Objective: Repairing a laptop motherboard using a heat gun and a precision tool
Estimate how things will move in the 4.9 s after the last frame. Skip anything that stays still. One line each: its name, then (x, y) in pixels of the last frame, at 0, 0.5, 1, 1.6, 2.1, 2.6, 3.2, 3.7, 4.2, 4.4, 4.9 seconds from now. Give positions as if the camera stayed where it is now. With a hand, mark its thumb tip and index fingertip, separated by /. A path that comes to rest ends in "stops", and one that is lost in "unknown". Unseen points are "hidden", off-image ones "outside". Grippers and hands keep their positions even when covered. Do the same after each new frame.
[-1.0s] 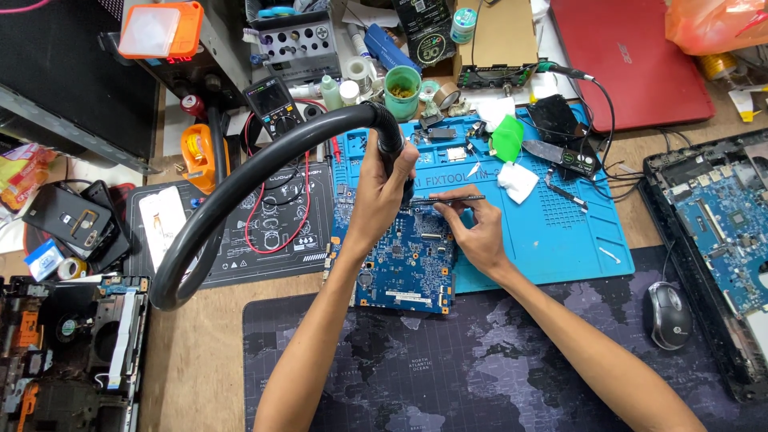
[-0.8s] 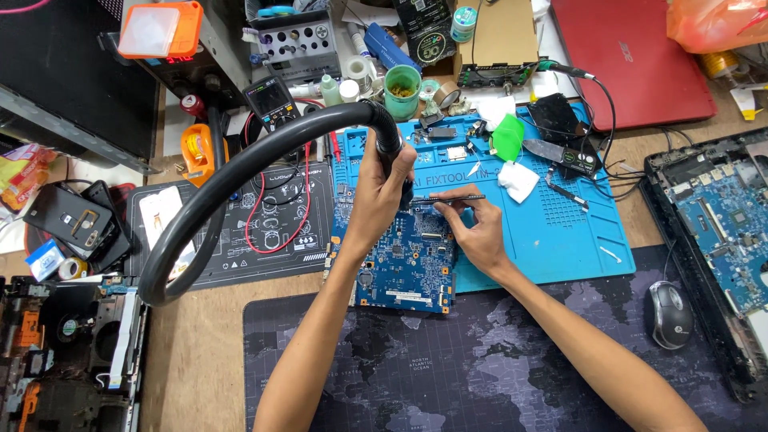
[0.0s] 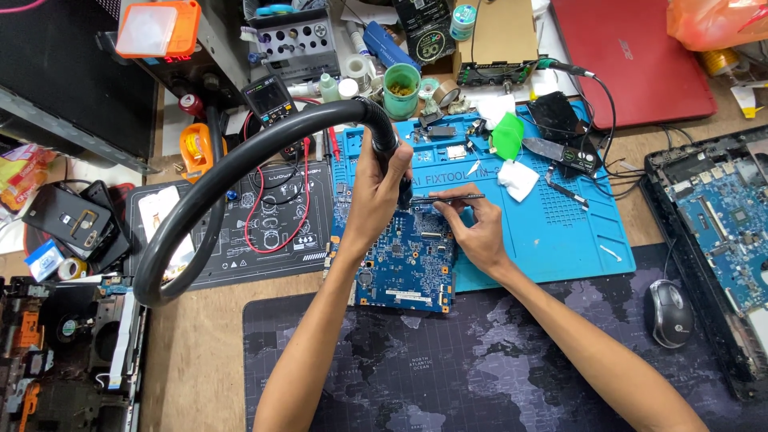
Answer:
black hot air gun with hose: (384, 138) (384, 141) (335, 146) (283, 170) (313, 169) (322, 191) (214, 203) (114, 197) (81, 164) (100, 152) (95, 115)
dark metal tweezers: (451, 198) (451, 198) (461, 161) (477, 126) (459, 204) (461, 231) stops
left hand: (407, 147)/(406, 134) (407, 147)/(407, 134) (353, 141)/(356, 132) (271, 156)/(287, 148) (302, 180)/(310, 148) (311, 222)/(280, 176) (170, 267)/(145, 225) (100, 246)/(63, 242) (81, 212)/(69, 218) (100, 194)/(102, 201) (106, 148)/(122, 172)
right hand: (435, 202)/(435, 194) (436, 202)/(436, 196) (446, 167)/(447, 161) (458, 135)/(455, 127) (462, 217)/(462, 197) (318, 200)/(305, 200) (186, 242)/(190, 222) (214, 337)/(205, 327) (276, 314)/(276, 301) (293, 304)/(292, 296) (270, 310)/(267, 305)

